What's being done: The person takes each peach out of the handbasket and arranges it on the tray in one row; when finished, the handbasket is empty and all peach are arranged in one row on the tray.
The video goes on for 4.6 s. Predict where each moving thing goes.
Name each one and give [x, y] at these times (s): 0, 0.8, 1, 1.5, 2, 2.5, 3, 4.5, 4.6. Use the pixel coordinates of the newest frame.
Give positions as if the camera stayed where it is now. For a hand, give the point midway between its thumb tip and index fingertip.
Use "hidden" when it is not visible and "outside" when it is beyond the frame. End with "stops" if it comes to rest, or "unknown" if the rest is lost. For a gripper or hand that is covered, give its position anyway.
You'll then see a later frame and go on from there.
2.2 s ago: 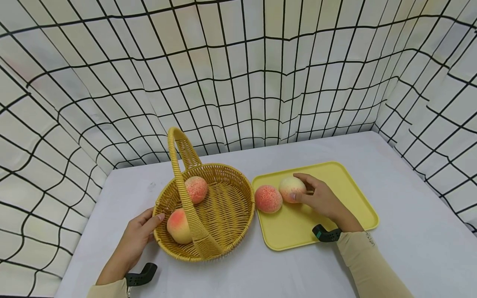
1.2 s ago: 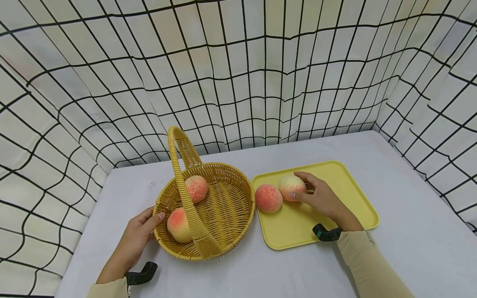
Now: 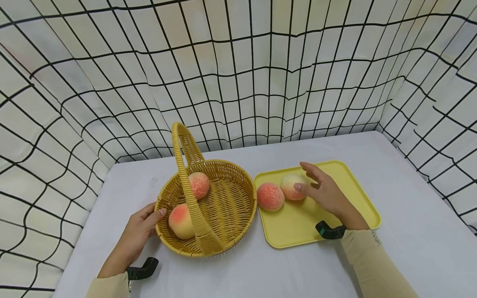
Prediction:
right hand: [288, 173] [261, 158] [247, 156] [202, 166] [184, 171] [182, 179] [184, 188] stops

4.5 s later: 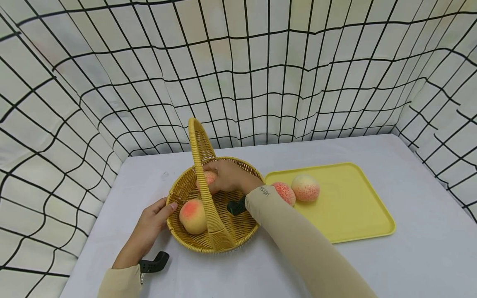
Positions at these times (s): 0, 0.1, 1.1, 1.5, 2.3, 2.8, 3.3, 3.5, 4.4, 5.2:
speckled pink peach: [208, 181] [209, 181] [215, 182] [220, 177] [243, 169] [265, 165] [291, 164] [297, 163] [321, 166] [333, 171]
right hand: [193, 181] [194, 181] [201, 178] [207, 171] [231, 163] [254, 159] [280, 158] [285, 157] [311, 159] [324, 163]

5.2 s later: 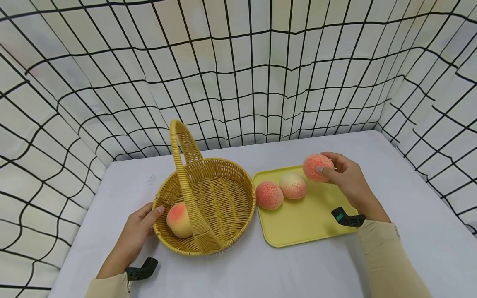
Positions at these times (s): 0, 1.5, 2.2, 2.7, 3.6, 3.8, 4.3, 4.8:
speckled pink peach: [318, 168] [318, 176] [318, 177] [318, 178] stops
right hand: [309, 160] [309, 169] [308, 169] [309, 170] stops

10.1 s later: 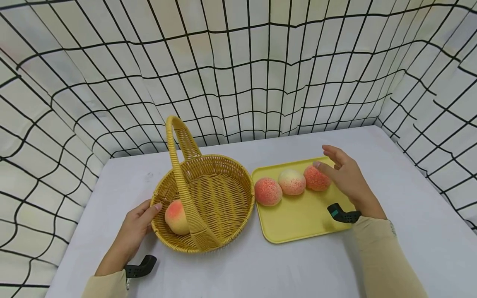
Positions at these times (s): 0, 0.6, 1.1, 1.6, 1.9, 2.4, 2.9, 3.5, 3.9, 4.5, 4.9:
yellow peach with red tip: [179, 217] [179, 217] [179, 217] [179, 217] [179, 217] [179, 217] [179, 216] [179, 216] [181, 211] [192, 191] [207, 183]
right hand: [309, 154] [252, 147] [196, 167] [173, 188] [168, 198] [167, 208] [167, 213] [167, 215] [167, 210] [178, 191] [192, 181]

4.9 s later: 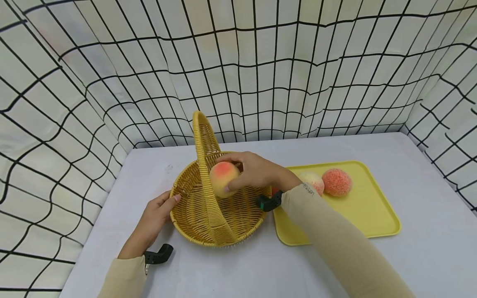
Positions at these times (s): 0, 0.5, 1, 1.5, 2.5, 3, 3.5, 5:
yellow peach with red tip: [224, 179] [238, 173] [250, 170] [273, 162] [330, 154] [350, 157] [362, 160] [366, 175]
right hand: [211, 176] [226, 169] [237, 165] [261, 156] [318, 148] [339, 151] [352, 154] [355, 168]

